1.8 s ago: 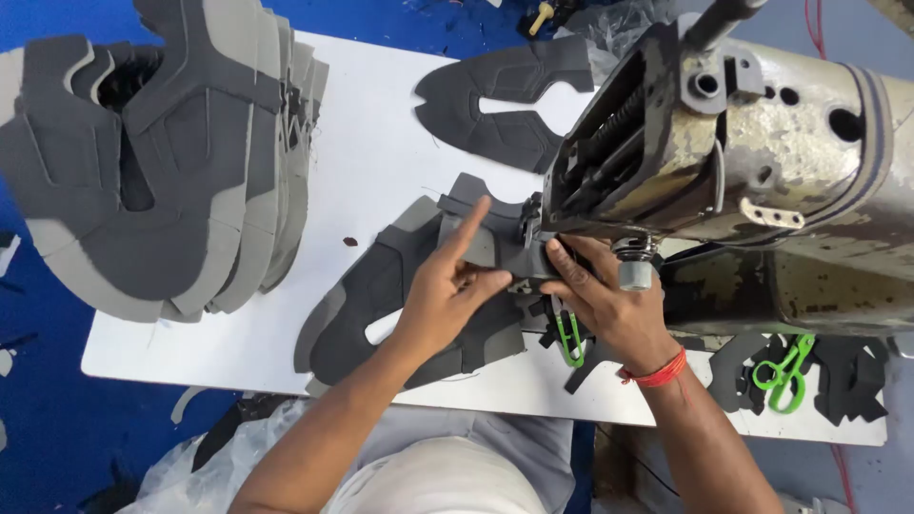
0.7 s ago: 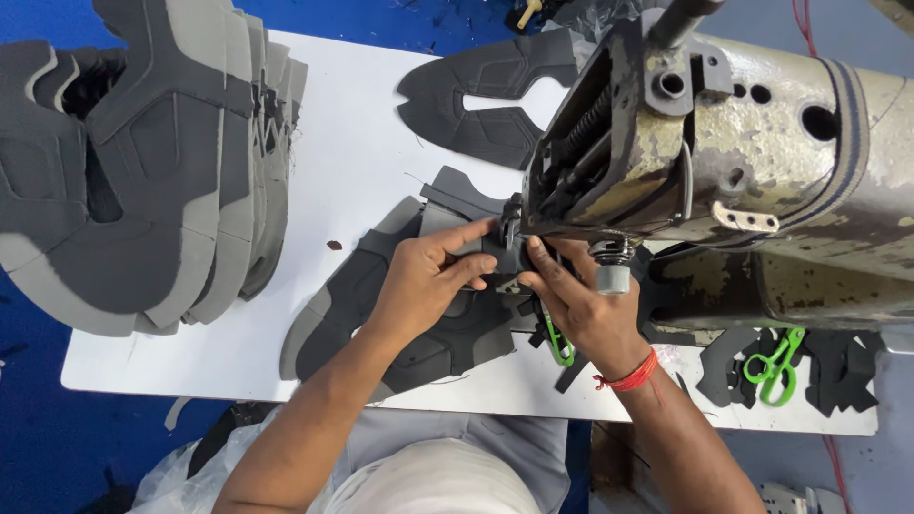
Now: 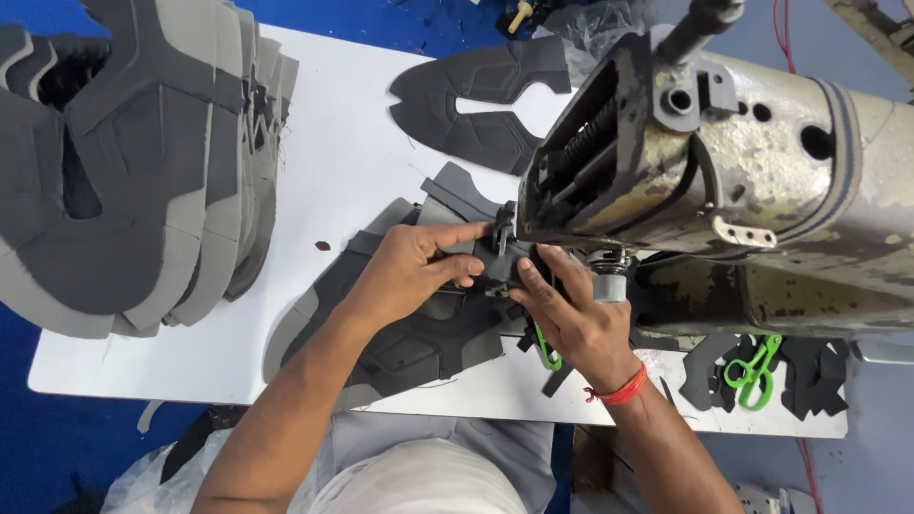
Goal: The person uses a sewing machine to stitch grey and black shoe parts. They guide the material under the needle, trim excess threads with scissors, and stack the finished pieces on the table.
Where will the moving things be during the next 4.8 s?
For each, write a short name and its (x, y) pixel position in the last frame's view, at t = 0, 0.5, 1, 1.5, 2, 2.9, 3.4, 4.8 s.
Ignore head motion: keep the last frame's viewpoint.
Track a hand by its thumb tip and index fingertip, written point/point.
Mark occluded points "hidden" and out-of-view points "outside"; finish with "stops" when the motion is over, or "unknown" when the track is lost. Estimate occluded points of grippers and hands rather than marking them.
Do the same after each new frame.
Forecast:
grey and black shoe upper: (478, 231) (477, 213) (463, 198) (465, 211) stops
grey and black shoe upper: (378, 326) (378, 326) (378, 326) (378, 326) (365, 332) (431, 422) (493, 456) (466, 437)
green-handled thread snips: (546, 343) (546, 343) (546, 343) (540, 338) (538, 358) (684, 463) (585, 445) (579, 503)
left hand: (479, 263)/(487, 226) (483, 248)/(494, 215) (474, 242)/(484, 204) (341, 251)/(330, 231) (363, 271)/(338, 242) (399, 381)/(411, 344) (481, 393)/(482, 366) (91, 422)/(142, 394)
right hand: (515, 292)/(522, 261) (518, 276)/(524, 243) (553, 310)/(558, 285) (538, 360)/(552, 339) (532, 370)/(546, 362) (651, 430)/(651, 423) (530, 429)/(536, 393) (520, 440)/(537, 418)

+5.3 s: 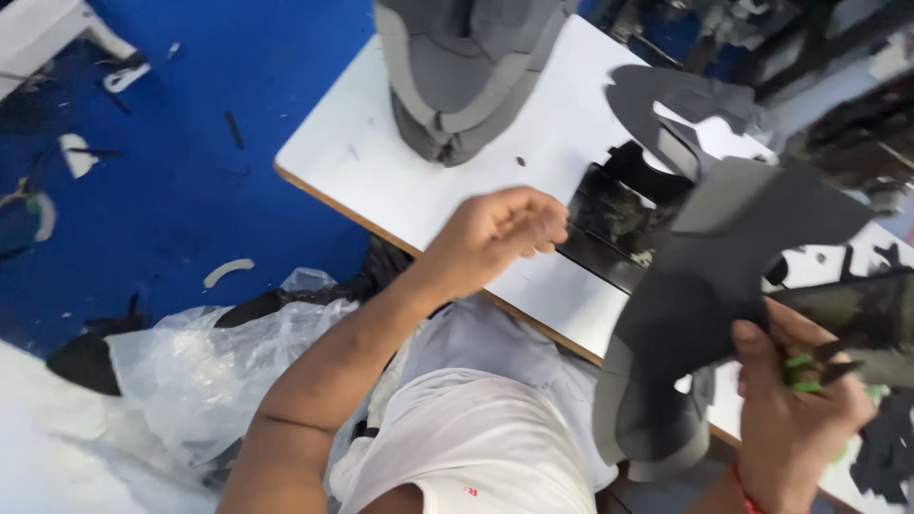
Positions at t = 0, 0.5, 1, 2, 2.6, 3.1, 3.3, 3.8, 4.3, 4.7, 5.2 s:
grey and black shoe upper: (693, 307) (684, 332) (657, 343) (654, 345) (677, 343) (663, 333) stops
green-handled thread snips: (814, 368) (766, 379) (747, 362) (747, 380) (773, 412) (735, 362) (723, 349) (718, 356) (706, 355) (747, 354) (725, 351)
left hand: (550, 222)/(562, 217) (720, 328)/(708, 284) (685, 300)/(676, 277) (669, 293)/(658, 277) (663, 286)/(653, 270) (671, 297)/(660, 280) (668, 301)/(656, 281) (663, 295)/(644, 292) (668, 305)/(651, 289) (656, 300)/(641, 283) (669, 303)/(653, 285)
right hand: (740, 324)/(764, 310) (715, 348)/(732, 330) (716, 350)/(696, 334) (716, 357)/(728, 353) (720, 385)/(739, 383) (710, 343)/(707, 326) (687, 332)/(681, 321) (678, 336)/(679, 324) (671, 339)/(672, 327) (728, 336)/(705, 322) (696, 334)/(678, 322)

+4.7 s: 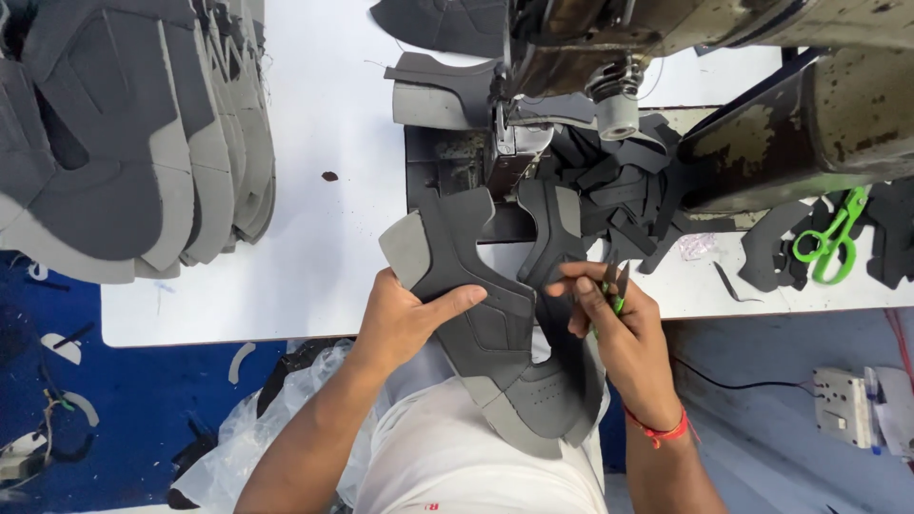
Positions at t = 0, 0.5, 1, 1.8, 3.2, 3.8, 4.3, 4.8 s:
grey and black shoe upper: (507, 321) (506, 320) (513, 327) (522, 315) (518, 257) (514, 241) (479, 203) (469, 225)
green-handled thread snips: (614, 290) (590, 299) (596, 319) (614, 316) (609, 255) (601, 219) (579, 184) (578, 189)
left hand: (478, 294)/(466, 274) (486, 296)/(473, 275) (480, 269)/(476, 223) (483, 220)/(476, 187) (503, 153)/(488, 143) (485, 179)/(475, 151) (485, 121)/(503, 83) (516, 155)/(488, 105)
right hand: (584, 282)/(562, 272) (550, 298)/(534, 287) (543, 316)/(546, 303) (558, 314)/(560, 299) (557, 258)/(561, 252) (551, 223)/(551, 224) (534, 193)/(536, 202) (530, 191)/(532, 206)

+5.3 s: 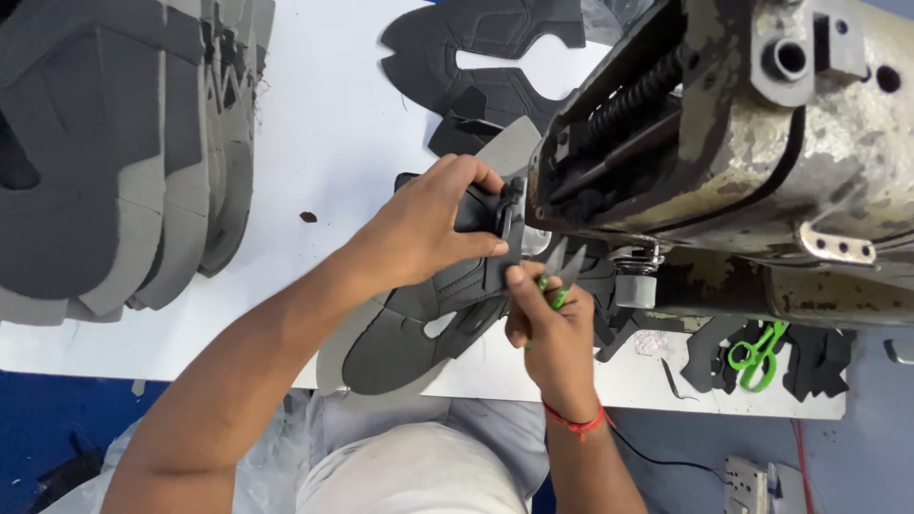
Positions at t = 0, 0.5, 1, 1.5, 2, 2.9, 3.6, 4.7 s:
grey and black shoe upper: (466, 128) (466, 128) (466, 128) (466, 128) (466, 128) (466, 128) (447, 114) (241, 213)
grey and black shoe upper: (436, 297) (431, 294) (432, 265) (465, 251) (477, 257) (482, 258) (493, 271) (587, 317)
green-handled thread snips: (558, 278) (554, 279) (550, 273) (570, 340) (574, 330) (545, 360) (660, 336) (399, 290)
left hand: (500, 250)/(491, 187) (496, 264)/(489, 185) (489, 248)/(500, 161) (481, 224)/(463, 188) (482, 230)/(456, 206) (477, 224)/(468, 187) (362, 176)/(398, 187) (320, 278)/(229, 241)
right hand: (519, 273)/(510, 282) (514, 274)/(501, 287) (509, 254)/(495, 272) (545, 332)/(556, 305) (546, 321)/(548, 309) (503, 366)/(517, 367) (617, 318)/(624, 296) (360, 287)/(419, 284)

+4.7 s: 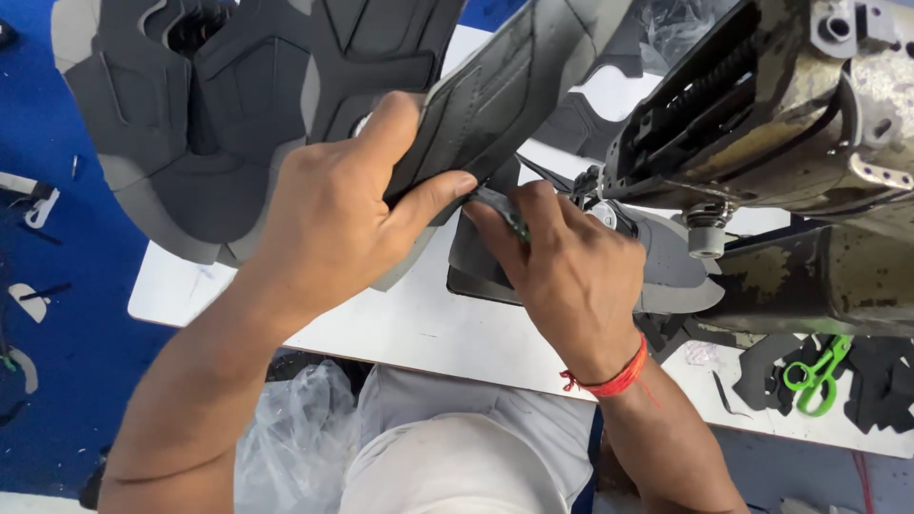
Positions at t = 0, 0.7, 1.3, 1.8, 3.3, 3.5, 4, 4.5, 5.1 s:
grey and black shoe upper: (450, 100) (524, 91) hidden hidden hidden hidden hidden hidden hidden
grey and black shoe upper: (650, 264) (650, 264) (584, 250) (582, 236) (583, 218) (582, 215) (598, 210) (570, 207) (580, 205)
green-handled thread snips: (507, 214) (542, 233) (635, 304) (640, 290) (645, 246) (644, 247) (650, 250) stops
left hand: (467, 179)/(412, 141) (520, 176)/(479, 81) (554, 270)/(533, 249) (563, 271)/(552, 212) (561, 235)/(552, 187) (562, 231)/(556, 182) (567, 238)/(594, 163) (570, 342)/(528, 338) (572, 238)/(565, 249)
right hand: (475, 211)/(524, 209) (496, 224)/(539, 220) (606, 296)/(632, 247) (598, 279)/(619, 240) (605, 233)/(608, 228) (605, 234)/(606, 232) (615, 232)/(612, 223) (620, 232)/(614, 243) (616, 241)/(615, 225)

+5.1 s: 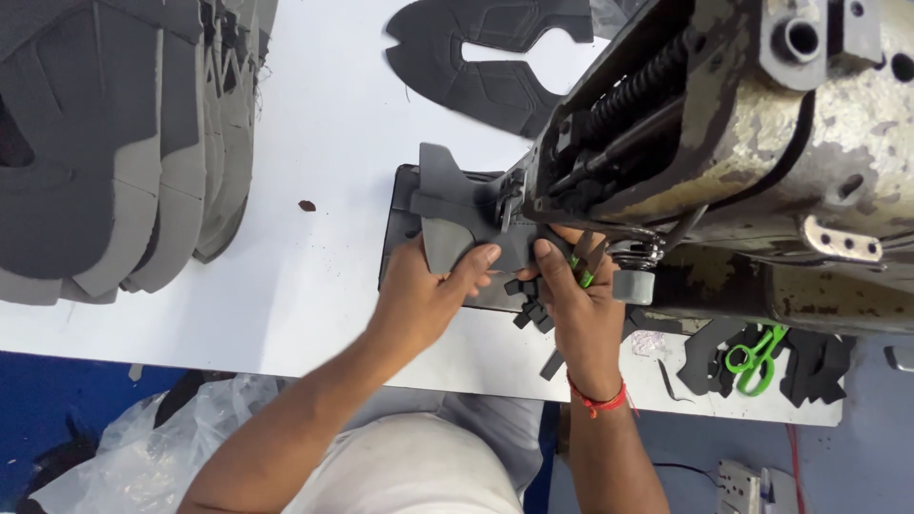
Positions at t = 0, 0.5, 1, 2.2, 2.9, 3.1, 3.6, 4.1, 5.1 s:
grey and black shoe upper: (486, 221) (506, 196) (481, 161) (408, 174) stops
green-handled thread snips: (586, 261) (580, 279) (583, 299) (560, 364) (546, 373) (509, 388) (484, 397) (654, 414) (717, 487)
grey and black shoe upper: (43, 146) (43, 146) (43, 146) (43, 146) (113, 87) (38, 73) (370, 242) (522, 312) (489, 313)
black Y-shaped trim piece: hidden hidden hidden (521, 355) (490, 340) (456, 348) (453, 398) (513, 390) (655, 372)
left hand: (491, 249)/(488, 256) (491, 218)/(478, 227) (487, 202)/(476, 211) (497, 372)/(496, 303) outside outside (184, 353)/(197, 305) (440, 334)/(447, 308) (474, 339)/(468, 291)
right hand: (544, 247)/(545, 226) (548, 257)/(554, 228) (555, 270)/(561, 243) (541, 356)/(540, 336) (506, 372)/(517, 364) (484, 387)/(484, 353) (447, 418)/(438, 386) (605, 399)/(620, 428) (673, 428)/(701, 403)

